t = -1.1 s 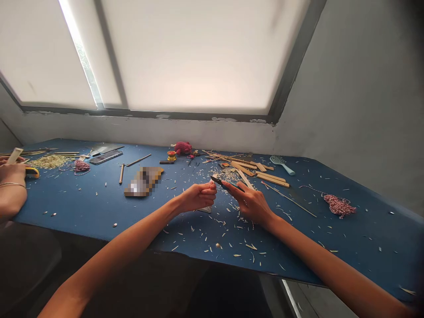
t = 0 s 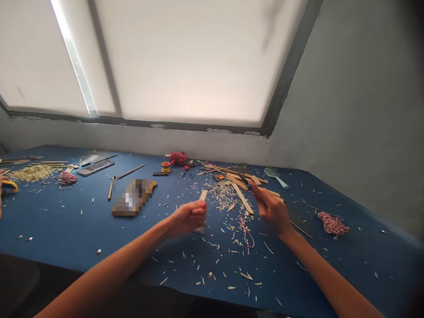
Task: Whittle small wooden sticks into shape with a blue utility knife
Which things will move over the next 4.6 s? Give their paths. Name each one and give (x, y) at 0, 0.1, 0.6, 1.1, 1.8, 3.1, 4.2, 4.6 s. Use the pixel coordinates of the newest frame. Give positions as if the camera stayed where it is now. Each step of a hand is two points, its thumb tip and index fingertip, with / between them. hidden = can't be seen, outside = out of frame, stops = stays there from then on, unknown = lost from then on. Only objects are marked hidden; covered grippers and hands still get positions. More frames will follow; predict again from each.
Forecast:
blue utility knife: (252, 184) (252, 193) (229, 209) (225, 206) (229, 202) (222, 204) (252, 189) (224, 203)
short flat wooden stick: (202, 199) (210, 206) (212, 201) (208, 199) (210, 201) (204, 202) (213, 211) (205, 203)
left hand: (204, 202)/(200, 208) (213, 208)/(212, 214) (213, 205)/(213, 216) (210, 203)/(211, 213) (213, 205)/(211, 213) (209, 204)/(209, 211) (213, 214)/(210, 221) (210, 206)/(209, 213)
right hand: (259, 197)/(254, 181) (254, 200)/(246, 186) (240, 221)/(224, 204) (236, 217)/(223, 202) (241, 210)/(225, 201) (235, 213)/(221, 201) (252, 198)/(246, 184) (236, 213)/(223, 199)

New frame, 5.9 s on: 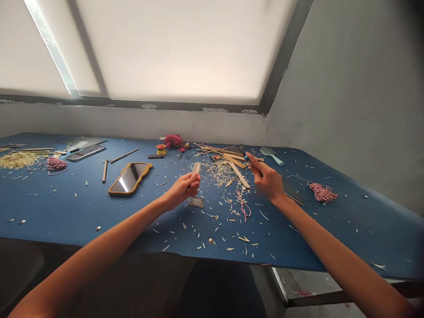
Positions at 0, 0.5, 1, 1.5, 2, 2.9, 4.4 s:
blue utility knife: (252, 162) (231, 172) (216, 183) (216, 183) (259, 163) (261, 150) (240, 172)
short flat wooden stick: (195, 170) (195, 173) (203, 177) (202, 177) (199, 176) (197, 175) (198, 181)
longer flat wooden stick: (262, 167) (262, 167) (262, 167) (262, 167) (262, 167) (254, 162) (212, 181)
left hand: (199, 172)/(199, 179) (199, 175)/(201, 181) (205, 179)/(209, 186) (204, 181)/(206, 187) (203, 178)/(206, 183) (201, 178)/(204, 182) (212, 189)/(208, 191)
right hand: (254, 167)/(251, 152) (236, 180)/(232, 166) (223, 193)/(215, 177) (224, 192)/(215, 178) (250, 172)/(253, 157) (253, 165)/(259, 159) (227, 172)/(232, 175)

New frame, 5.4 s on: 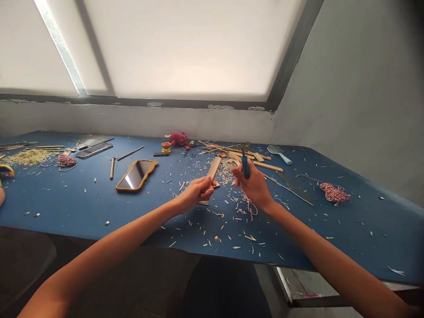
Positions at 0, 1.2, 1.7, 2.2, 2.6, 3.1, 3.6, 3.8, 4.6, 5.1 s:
blue utility knife: (245, 165) (266, 162) (246, 167) (242, 166) (240, 166) (240, 168) (229, 171) (228, 174) (225, 177) (225, 177)
short flat wooden stick: (215, 185) (215, 185) (215, 185) (215, 185) (215, 185) (212, 186) (215, 170) (217, 176) (212, 172) (212, 172)
longer flat wooden stick: (213, 170) (209, 164) (195, 167) (69, 138) (56, 162) (56, 162) (56, 162) (56, 162) hidden hidden
left hand: (212, 176)/(217, 186) (206, 171)/(207, 180) (202, 174)/(204, 169) (116, 132)/(127, 135) (198, 189)/(200, 183) (209, 185)/(209, 184) (212, 176)/(215, 174) (216, 184)/(220, 180) (212, 172)/(212, 181) (211, 171)/(213, 180)
right hand: (231, 169)/(236, 172) (261, 159)/(268, 162) (244, 168)/(249, 168) (240, 170)/(244, 167) (239, 171)/(243, 171) (237, 173)/(241, 172) (231, 177)/(231, 175) (229, 180)/(228, 180) (229, 180)/(230, 187) (229, 181)/(230, 187)

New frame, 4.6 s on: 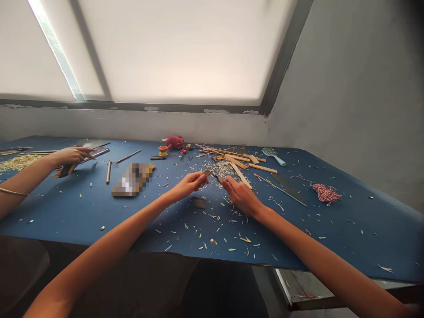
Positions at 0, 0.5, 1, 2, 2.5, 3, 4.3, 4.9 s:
blue utility knife: (220, 179) (220, 180) (219, 179) (220, 178) (222, 179) (221, 181) (224, 185) (226, 187)
short flat wooden stick: (205, 175) (205, 175) (204, 175) (206, 172) (208, 170) (206, 172) (219, 188) (211, 175)
left hand: (207, 175)/(208, 184) (206, 174)/(208, 183) (207, 174)/(209, 183) (208, 173)/(209, 183) (209, 173)/(211, 183) (207, 174)/(205, 183) (216, 192)/(212, 200) (210, 180)/(211, 186)
right hand: (223, 183)/(225, 190) (223, 183)/(225, 190) (222, 184)/(224, 190) (224, 182)/(225, 190) (225, 184)/(225, 189) (225, 186)/(224, 190) (227, 190)/(231, 191) (230, 192)/(231, 194)

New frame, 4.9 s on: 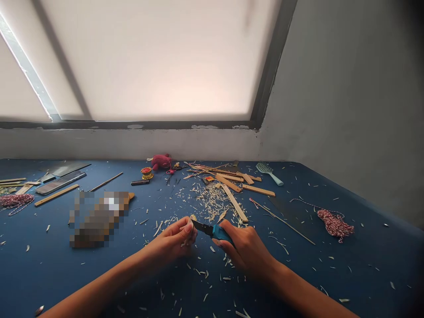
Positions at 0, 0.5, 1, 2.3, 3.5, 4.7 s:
blue utility knife: (213, 231) (214, 223) (208, 229) (210, 242) (204, 236) (222, 218)
short flat wooden stick: (191, 222) (189, 219) (183, 223) (190, 238) (183, 231) (179, 235)
left hand: (192, 224)/(194, 231) (187, 217)/(187, 226) (179, 213)/(180, 224) (186, 228)/(187, 242) (178, 220)/(181, 238) (174, 224)/(170, 243)
right hand: (218, 242)/(220, 239) (216, 233)/(220, 230) (210, 240)/(213, 233) (210, 260)/(219, 242) (204, 250)/(212, 240) (223, 229)/(225, 226)

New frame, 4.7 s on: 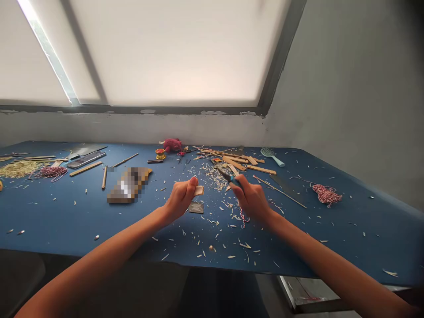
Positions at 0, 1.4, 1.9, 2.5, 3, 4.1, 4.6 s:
blue utility knife: (231, 180) (242, 172) (218, 194) (216, 193) (226, 178) (216, 192) (229, 177)
short flat wooden stick: (197, 190) (196, 184) (199, 185) (199, 184) (213, 211) (197, 187) (202, 192)
left hand: (194, 181)/(190, 196) (194, 178)/(192, 196) (196, 178)/(194, 194) (195, 177)/(193, 193) (203, 192)/(199, 208) (192, 180)/(191, 197) (196, 185)/(193, 202)
right hand: (232, 187)/(232, 188) (242, 175)/(242, 176) (220, 201)/(223, 198) (217, 201)/(222, 198) (226, 184)/(231, 185) (218, 198)/(221, 197) (227, 182)/(230, 183)

